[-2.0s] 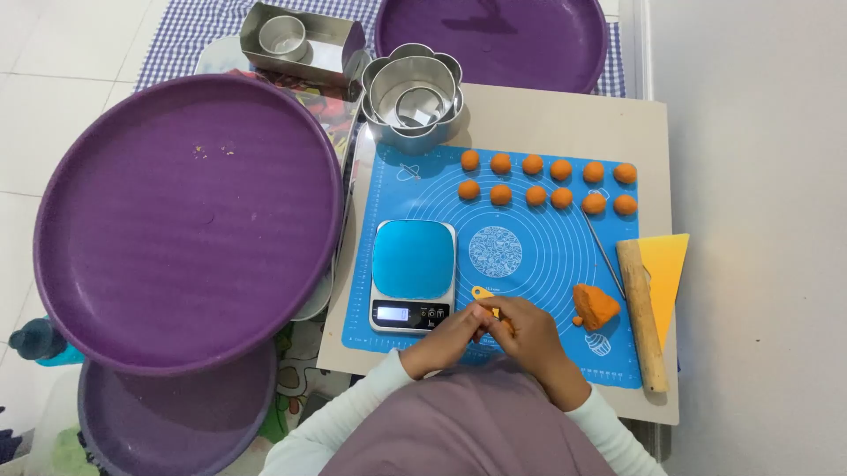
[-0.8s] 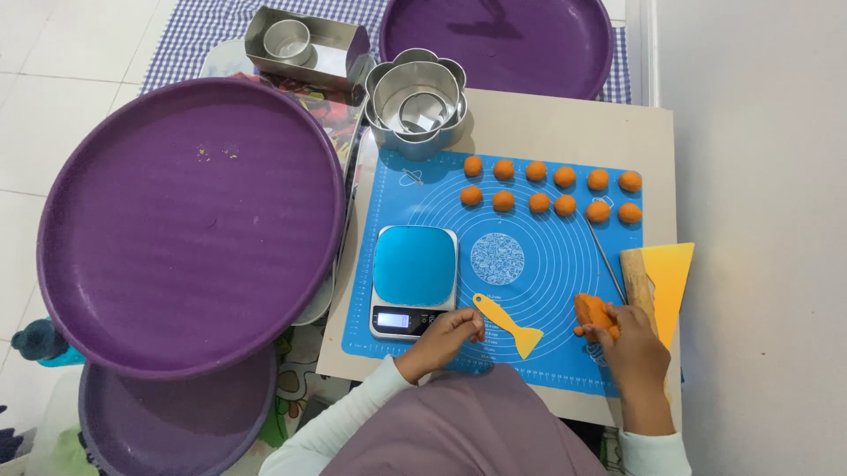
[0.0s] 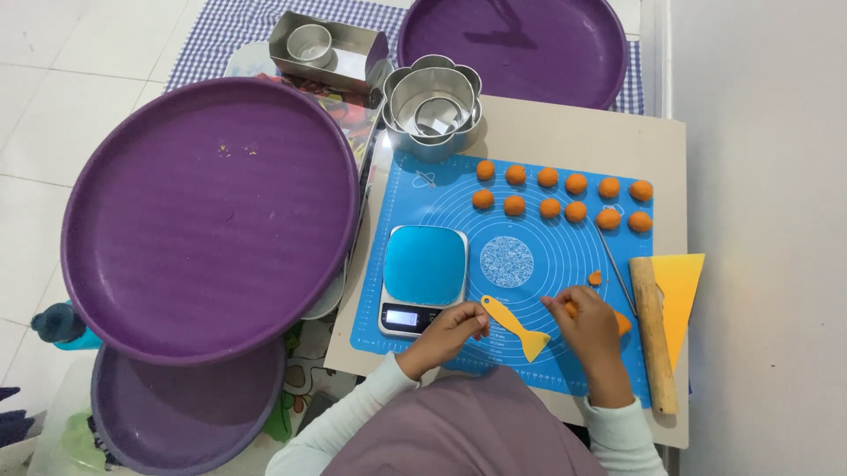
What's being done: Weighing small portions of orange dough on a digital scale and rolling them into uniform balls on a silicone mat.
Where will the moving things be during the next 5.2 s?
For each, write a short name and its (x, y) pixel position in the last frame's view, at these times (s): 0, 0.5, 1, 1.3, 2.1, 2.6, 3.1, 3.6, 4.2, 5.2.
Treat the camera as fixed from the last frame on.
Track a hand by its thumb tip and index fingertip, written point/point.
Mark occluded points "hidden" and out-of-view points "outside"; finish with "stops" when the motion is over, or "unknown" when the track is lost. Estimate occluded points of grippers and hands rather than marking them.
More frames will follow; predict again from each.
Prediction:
small orange dough portion: (572, 309) (425, 268) stops
large orange dough lump: (611, 321) (611, 321) (611, 321) (611, 321) (611, 321) (603, 316) (594, 311) (589, 310) hidden (605, 325)
left hand: (484, 316)/(488, 330) (394, 274)/(401, 281) (392, 271)/(400, 281) (393, 268)/(402, 277) (413, 266)/(411, 251) (437, 271)/(435, 247) stops
right hand: (542, 300)/(557, 307) (422, 279)/(410, 255) (451, 264)/(448, 238) (539, 279)/(541, 255) (582, 302)/(590, 280) (574, 307)/(573, 293) (581, 311)/(588, 306) (583, 312)/(587, 310) (579, 315)/(589, 308) (620, 306)/(621, 319)

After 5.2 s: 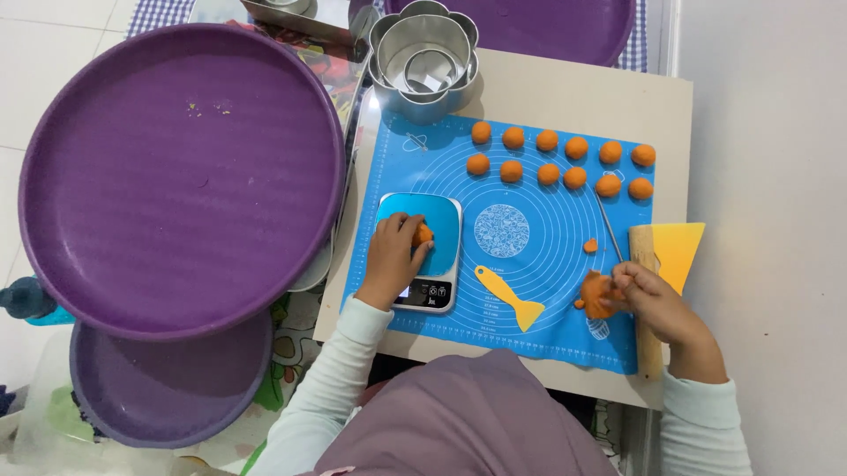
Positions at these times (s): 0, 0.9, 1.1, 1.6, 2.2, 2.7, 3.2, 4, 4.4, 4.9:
small orange dough portion: (422, 235) (450, 264) (452, 269) (419, 239) (416, 225) (413, 233) (413, 233) (418, 230) (463, 260) (472, 285)
left hand: (429, 243)/(422, 218) (457, 269)/(468, 246) (464, 279)/(472, 256) (418, 242)/(427, 224) (419, 240)/(428, 216) (405, 237)/(391, 208) (384, 235)/(370, 212) (423, 235)/(419, 211) (469, 268)/(472, 234) (488, 293)/(489, 290)
right hand: (617, 275)/(617, 288) (452, 277)/(456, 270) (456, 273)/(459, 270) (462, 289)/(469, 259) (499, 282)/(505, 258) (509, 283)/(517, 261) (517, 280)/(520, 266) (523, 274)/(523, 262) (474, 285)/(475, 258) (482, 283)/(477, 282)

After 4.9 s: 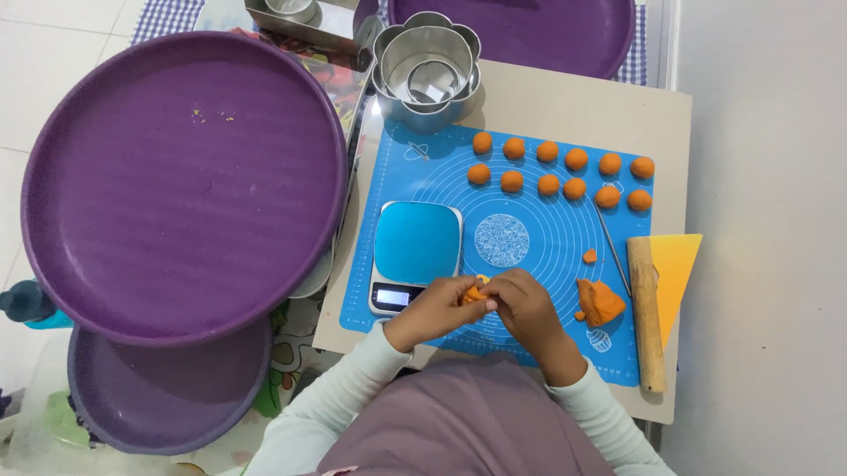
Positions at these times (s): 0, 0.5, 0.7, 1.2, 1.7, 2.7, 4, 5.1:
small orange dough portion: (474, 294) (476, 310) (475, 309) (448, 288) (439, 263) (421, 253) (427, 259) (468, 281)
left hand: (491, 303)/(491, 299) (492, 304)/(494, 315) (489, 303)/(493, 313) (452, 277)/(463, 277) (454, 282)/(450, 249) (425, 255)/(429, 242) (414, 244)/(439, 249) (464, 262)/(443, 228)
right hand: (484, 291)/(479, 291) (486, 314)/(493, 305) (485, 313)/(493, 305) (594, 273)/(595, 271) (585, 309)/(598, 280) (576, 288)/(595, 264) (606, 306)/(604, 301) (455, 285)/(453, 268)

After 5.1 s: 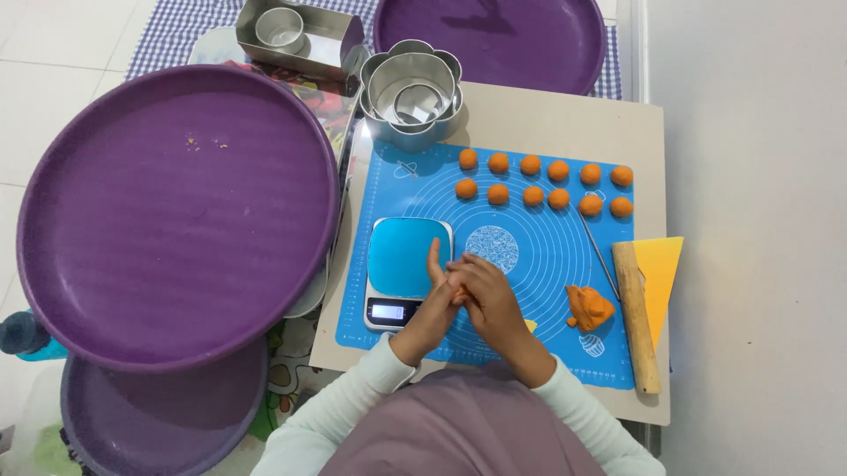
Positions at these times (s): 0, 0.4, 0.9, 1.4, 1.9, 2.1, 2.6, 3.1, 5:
small orange dough portion: (461, 291) (485, 272) (501, 272) (521, 280) (499, 269) (506, 272) (498, 272) (501, 283) (432, 270)
left hand: (456, 272)/(435, 241) (463, 276)/(453, 250) (453, 271)/(463, 252) (457, 274)/(476, 267) (454, 274)/(470, 266) (455, 275)/(470, 268) (453, 277)/(467, 268) (454, 278)/(468, 268) (446, 270)/(445, 256)
right hand: (448, 295)/(446, 279) (488, 265)/(471, 268) (516, 284)/(492, 249) (543, 271)/(512, 281) (521, 274)/(497, 244) (516, 271)/(506, 259) (533, 266)/(506, 268) (504, 279)/(492, 266) unknown

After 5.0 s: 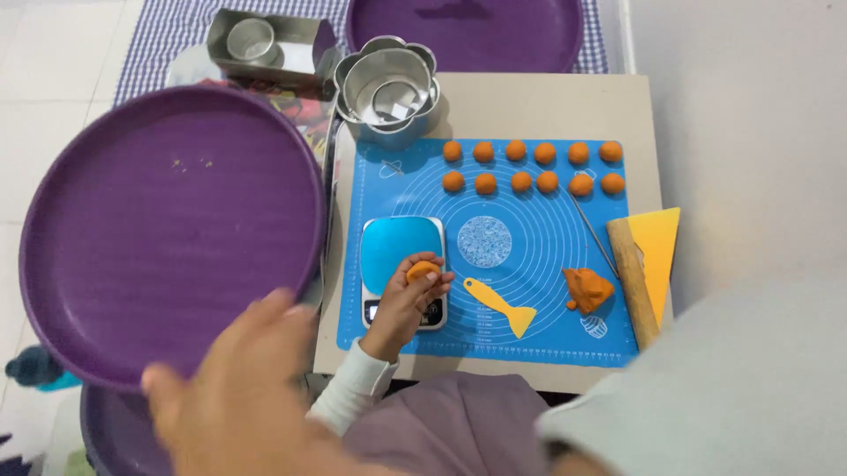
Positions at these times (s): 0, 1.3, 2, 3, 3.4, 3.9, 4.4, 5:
small orange dough portion: (422, 272) (444, 270) (451, 283) (443, 286) (438, 289) (432, 290) (438, 278) (448, 276)
left hand: (436, 272)/(434, 257) (438, 272)/(452, 265) (440, 278)/(461, 276) (442, 289)/(460, 274) (431, 270)/(451, 270) (415, 269)/(427, 253) (428, 268)/(415, 239) (445, 273)/(441, 245)

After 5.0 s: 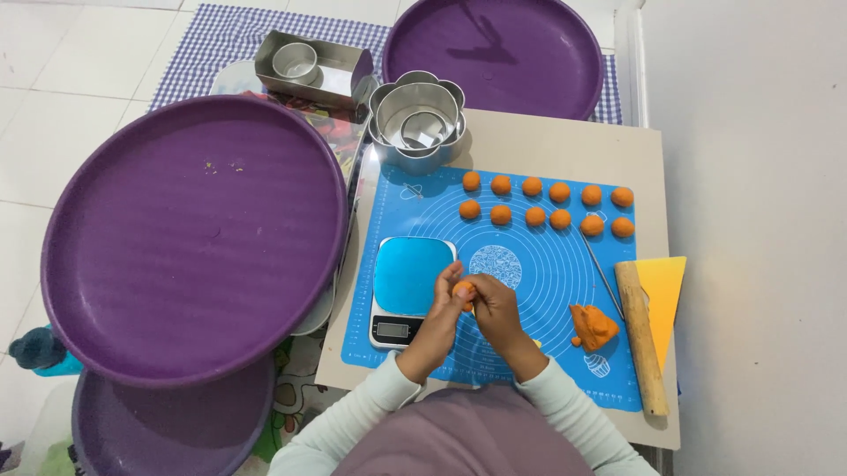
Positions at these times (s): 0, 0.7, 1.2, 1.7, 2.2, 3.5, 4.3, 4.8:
small orange dough portion: (463, 291) (469, 287) (458, 296) (459, 310) (469, 313) (461, 301) (461, 308) (448, 317)
left hand: (463, 286)/(460, 260) (462, 293)/(460, 263) (449, 281)/(461, 270) (451, 288)/(468, 281) (462, 295)/(468, 298) (464, 301)/(470, 286) (452, 295)/(478, 304) (459, 317)/(465, 324)
right hand: (465, 285)/(456, 288) (465, 294)/(464, 277) (456, 312)/(460, 277) (446, 311)/(453, 302) (448, 333)/(446, 278) (460, 302)/(453, 270) (460, 326)/(447, 292) (455, 322)/(435, 287)

